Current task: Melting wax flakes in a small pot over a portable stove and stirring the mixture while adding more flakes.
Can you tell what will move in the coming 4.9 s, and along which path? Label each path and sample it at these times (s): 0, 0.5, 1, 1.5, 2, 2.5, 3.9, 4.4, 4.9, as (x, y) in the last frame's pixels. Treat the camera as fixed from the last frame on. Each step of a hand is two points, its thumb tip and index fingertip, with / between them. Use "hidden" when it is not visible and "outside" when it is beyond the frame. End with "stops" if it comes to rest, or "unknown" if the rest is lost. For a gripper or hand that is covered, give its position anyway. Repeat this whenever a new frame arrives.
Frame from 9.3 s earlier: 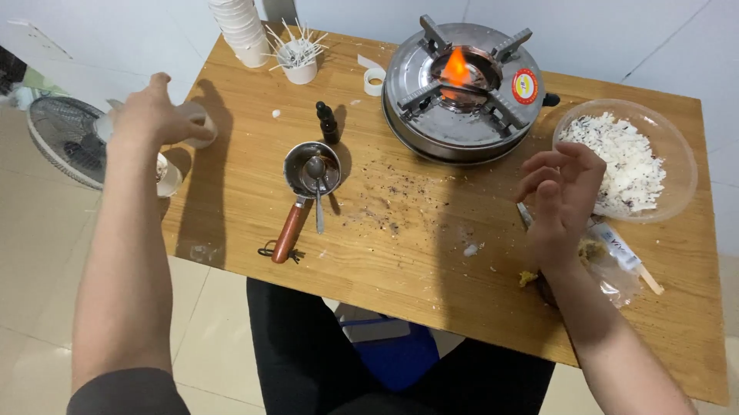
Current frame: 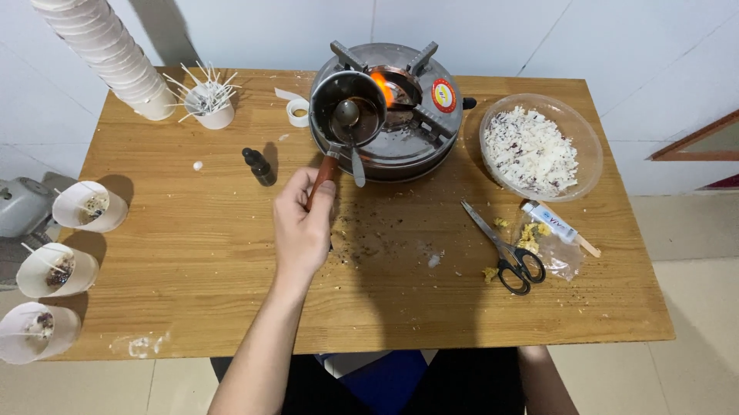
small steel pot with wooden handle: (348, 112) (358, 112) (358, 113) (419, 147) (434, 166) (465, 153) (475, 189) stops
metal spoon: (352, 141) (352, 141) (352, 141) (352, 141) (496, 157) (630, 121) (591, 136) (519, 177) (517, 181)
left hand: (328, 185)/(339, 187) (335, 184)/(336, 202) (336, 185)/(337, 203) (379, 209)/(387, 213) (390, 224)/(397, 225) (416, 198)/(417, 215) (430, 232)/(430, 244) stops

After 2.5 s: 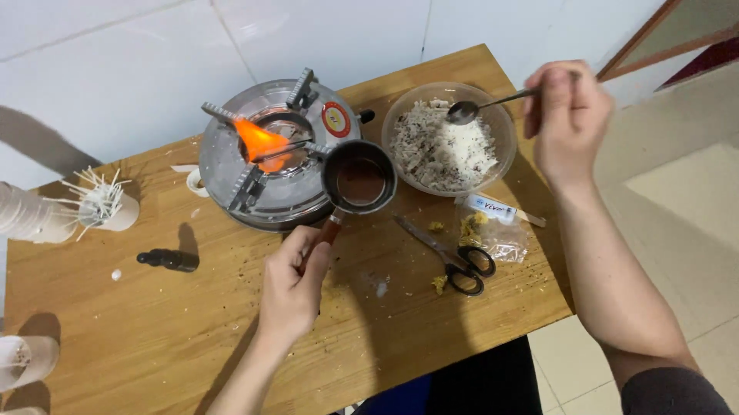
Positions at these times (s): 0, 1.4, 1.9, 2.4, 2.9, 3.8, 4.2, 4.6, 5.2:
small steel pot with wooden handle: (358, 180) (386, 209) stops
metal spoon: (499, 101) (475, 122) (412, 193) (401, 206) (401, 203) (456, 129) (475, 119) (470, 122) (460, 125)
left hand: (323, 244)/(330, 260) (355, 268)/(361, 279) stops
right hand: (562, 70)/(537, 86) (524, 94)/(506, 109) (472, 180)/(452, 188) (472, 198)/(441, 214) (470, 198)/(440, 213) (505, 103)/(488, 118) (533, 91)/(513, 105) (527, 91)/(508, 107) (515, 97)/(497, 108)

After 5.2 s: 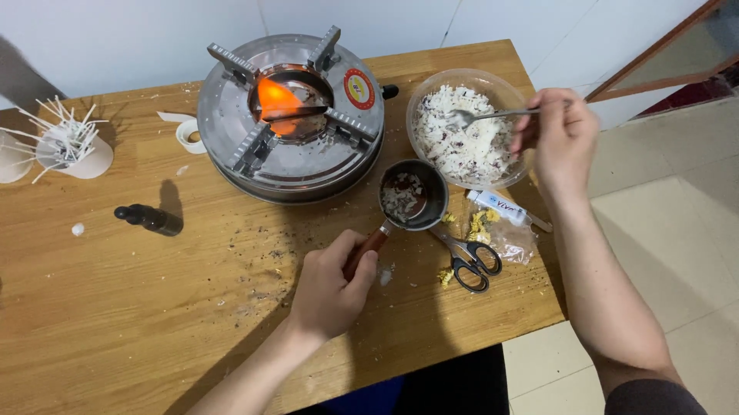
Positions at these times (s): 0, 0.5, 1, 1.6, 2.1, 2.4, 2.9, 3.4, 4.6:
small steel pot with wooden handle: (412, 196) (412, 195) (413, 196) (413, 197) (414, 197) (415, 196) (413, 197) (401, 193) (387, 211)
metal spoon: (500, 114) (495, 117) (488, 122) (488, 143) (447, 188) (449, 195) (453, 174) (430, 216) (399, 244)
black dropper cap with pipette: (129, 213) (129, 213) (129, 213) (129, 213) (129, 213) (129, 213) (129, 213) (129, 213) (117, 177)
left hand: (373, 255)/(374, 262) (373, 255)/(379, 260) (373, 256)/(379, 261) (374, 254)/(375, 262) (374, 255)/(380, 261) (374, 256)/(379, 262) (372, 256)/(377, 259) (364, 242)/(363, 259) (365, 240)/(356, 259)
right hand: (555, 94)/(534, 104) (550, 97)/(531, 105) (538, 100)/(520, 108) (547, 106)/(531, 124) (507, 177)/(476, 191) (500, 186)/(474, 205) (502, 176)/(483, 187) (468, 226)/(446, 205) (94, 170)/(118, 169)

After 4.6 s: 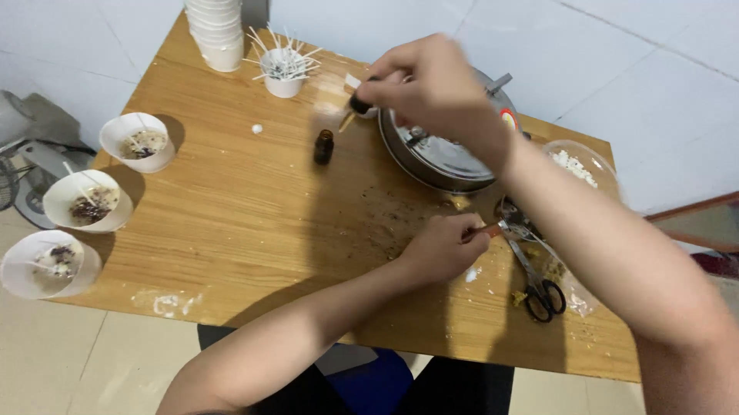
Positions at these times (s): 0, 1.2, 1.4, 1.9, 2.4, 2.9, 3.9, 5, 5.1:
small steel pot with wooden handle: (515, 219) (526, 213) (526, 213) (527, 215) (518, 225) (507, 232) (537, 195) (481, 120) (478, 122)
metal spoon: (533, 235) (533, 235) (533, 235) (533, 235) (533, 235) (533, 235) (533, 235) (541, 126) (534, 127)
black dropper cap with pipette: (359, 104) (577, 184) (579, 184) (569, 164) (360, 105) (335, 113) (329, 131) stops
left hand: (484, 235)/(467, 248) (484, 235)/(467, 250) (484, 235)/(467, 250) (484, 237)/(465, 252) (481, 240)/(461, 251) (481, 241)/(460, 250) (485, 230)/(474, 236) (442, 181)/(438, 180) (442, 179)/(439, 184)
right hand: (360, 92)/(367, 99) (583, 176)/(585, 179) (584, 176)/(585, 180) (572, 156)/(575, 160) (368, 100)/(364, 101) (342, 110)/(343, 112) (664, 209)/(643, 185) (562, 108)/(542, 125) (554, 108)/(533, 126)

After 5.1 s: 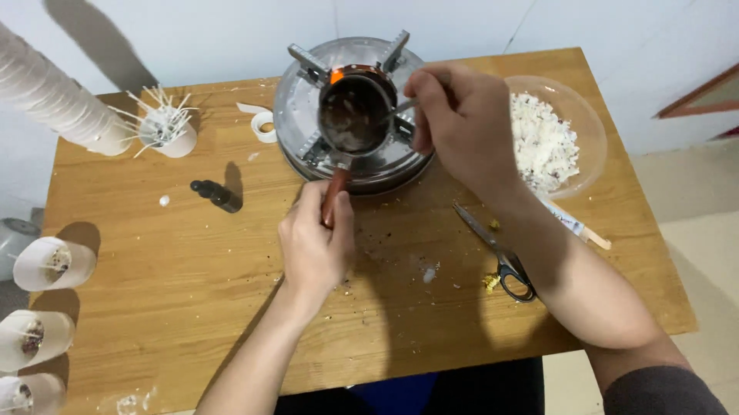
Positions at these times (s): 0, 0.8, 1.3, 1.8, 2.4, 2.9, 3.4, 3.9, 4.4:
small steel pot with wooden handle: (354, 116) (355, 116) (349, 111) (352, 113) (340, 95) (336, 33) (330, 47) (328, 64) (323, 61)
metal spoon: (396, 111) (376, 123) (379, 111) (379, 105) (383, 72) outside (370, 43) (371, 48) (371, 11)
left hand: (338, 195)/(339, 199) (337, 194)/(338, 203) (337, 193)/(332, 190) (335, 192)/(335, 199) (320, 171)/(325, 191) (271, 88)/(276, 121) (280, 94)/(249, 97) (275, 95)/(233, 122) (267, 92)/(230, 120)
right hand: (416, 76)/(404, 105) (403, 102)/(390, 121) (428, 70)/(406, 87) (409, 85)/(388, 99) (419, 62)/(400, 74) outside/(412, 11) (401, 15)/(386, 35) (399, 17)/(378, 39) outside/(403, 13)

